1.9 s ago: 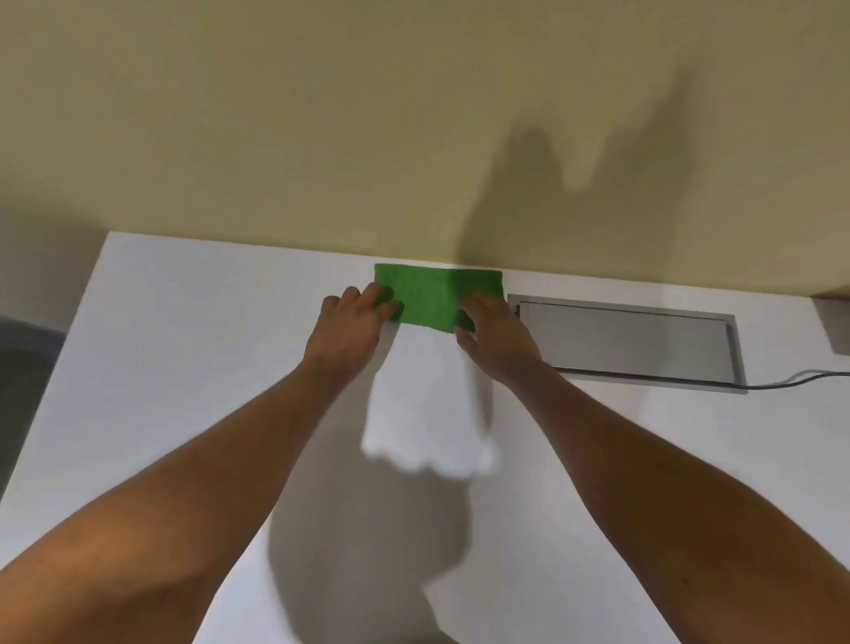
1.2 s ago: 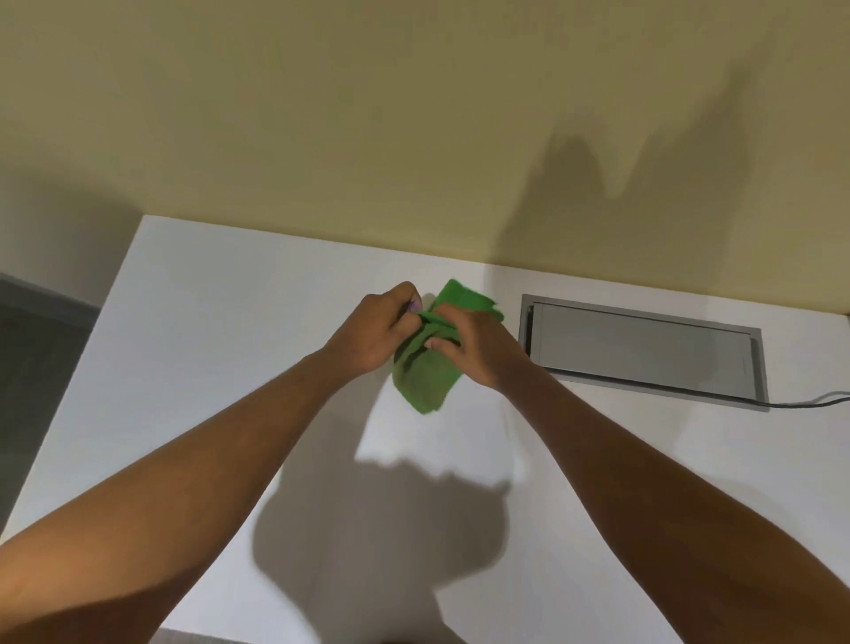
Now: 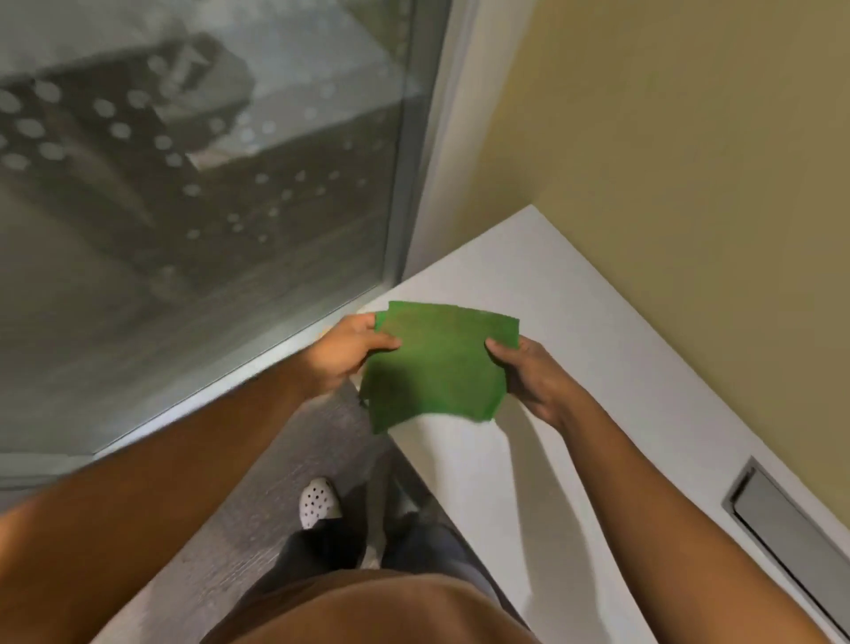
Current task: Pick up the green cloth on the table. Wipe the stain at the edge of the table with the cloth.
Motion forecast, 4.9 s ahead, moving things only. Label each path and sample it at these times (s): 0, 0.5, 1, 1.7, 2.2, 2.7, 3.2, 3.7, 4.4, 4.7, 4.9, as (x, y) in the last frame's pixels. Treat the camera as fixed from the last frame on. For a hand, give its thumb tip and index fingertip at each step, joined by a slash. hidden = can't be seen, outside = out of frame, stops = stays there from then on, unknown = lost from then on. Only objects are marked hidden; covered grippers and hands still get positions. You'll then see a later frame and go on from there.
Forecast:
green cloth: (438, 363) (410, 319) (407, 342) (399, 343) (365, 309) (400, 342) (364, 308) (375, 349) (359, 346) (358, 328) (370, 319)
left hand: (396, 348)/(407, 338) (357, 344)/(378, 336) (366, 428)/(331, 410) (374, 400)/(347, 411) (371, 403)/(344, 416) (377, 406)/(352, 414) (383, 402)/(348, 414) (424, 413)/(372, 425) (428, 415)/(367, 429) stops
right hand: (485, 347)/(474, 340) (454, 354)/(444, 340) (375, 381)/(364, 343) (374, 365)/(353, 349) (323, 293)/(321, 289) (380, 377)/(353, 355) (319, 299)/(320, 294) (345, 380)/(320, 361) (358, 389)/(336, 383) (329, 352)/(319, 318) (337, 316)/(338, 310)

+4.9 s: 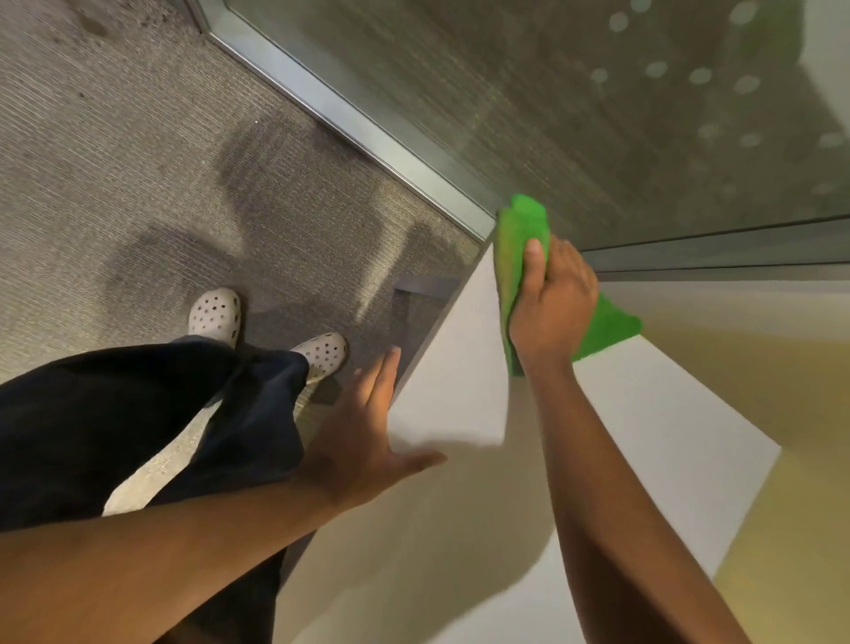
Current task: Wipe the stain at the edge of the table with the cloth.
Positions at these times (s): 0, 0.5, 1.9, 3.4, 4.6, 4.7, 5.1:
green cloth: (551, 295) (486, 362) (585, 338) (527, 279) (491, 289) (505, 277) (490, 318)
left hand: (448, 453)/(390, 350) (435, 450)/(394, 366) (436, 456)/(397, 374) (434, 465)/(397, 383) (445, 464)/(400, 368) (441, 456)/(408, 369) (424, 469)/(425, 405)
right hand: (544, 245)/(543, 239) (443, 413)/(430, 369) (576, 293)/(581, 305) (504, 239)/(502, 230) (427, 299)/(484, 218) (453, 258)/(511, 207) (456, 325)/(469, 273)

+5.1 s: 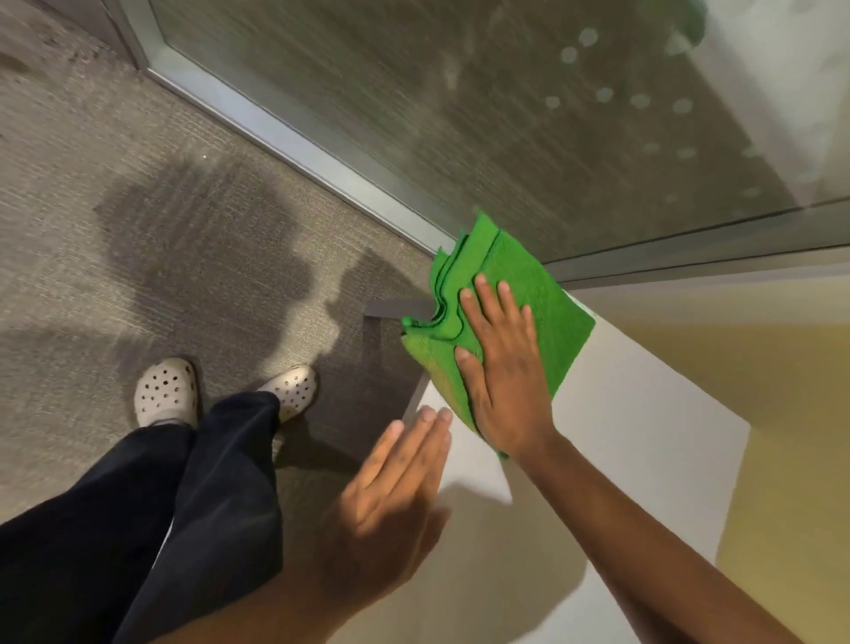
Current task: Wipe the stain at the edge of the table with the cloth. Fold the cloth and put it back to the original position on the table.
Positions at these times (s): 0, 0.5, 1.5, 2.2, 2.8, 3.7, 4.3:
green cloth: (494, 329) (528, 285) (479, 330) (524, 304) (451, 341) (476, 385) (540, 409)
left hand: (446, 493)/(439, 426) (445, 503)/(446, 429) (457, 536)/(487, 470) (453, 551)/(485, 485) (430, 580)/(455, 534) (419, 378)/(404, 346) (530, 399)/(518, 368)
right hand: (460, 340)/(468, 287) (533, 249)/(524, 273) (431, 348)/(427, 310) (513, 268)/(537, 250) (410, 386)/(426, 364) (434, 406)/(458, 348) (443, 512)/(498, 465)

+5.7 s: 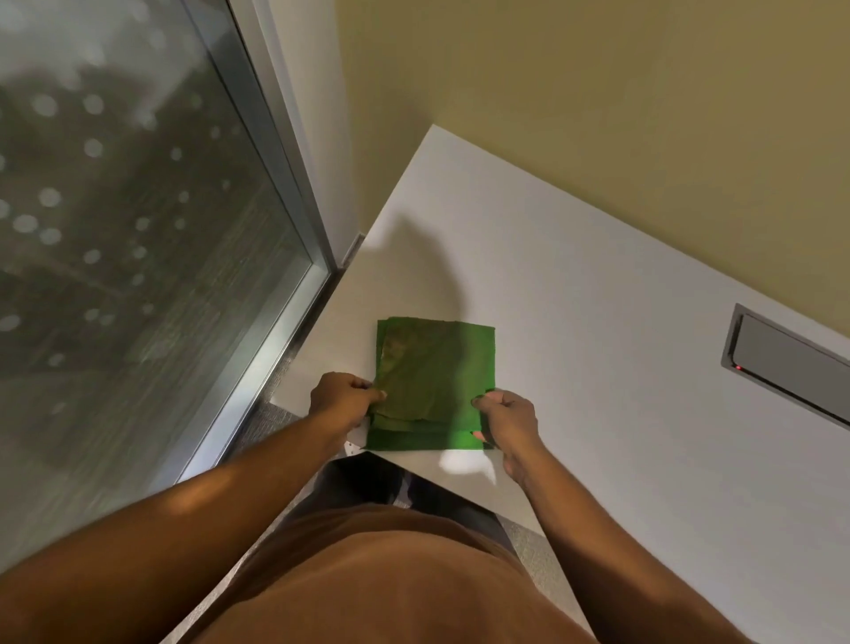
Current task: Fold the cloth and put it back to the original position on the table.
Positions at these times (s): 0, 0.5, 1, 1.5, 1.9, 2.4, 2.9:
green cloth: (433, 384) (438, 401) (437, 408) (439, 434) (439, 436) (535, 429) (686, 359)
left hand: (384, 394)/(374, 391) (390, 408)/(369, 396) (404, 355)/(409, 344) (385, 460)/(390, 455) (414, 419)/(406, 393) (515, 415)/(509, 396) (653, 348)/(646, 331)
right hand: (474, 404)/(478, 409) (490, 430)/(497, 428) (503, 380)/(490, 371) (501, 478)/(490, 462) (470, 429)/(474, 396) (575, 429)/(573, 421) (730, 373)/(725, 362)

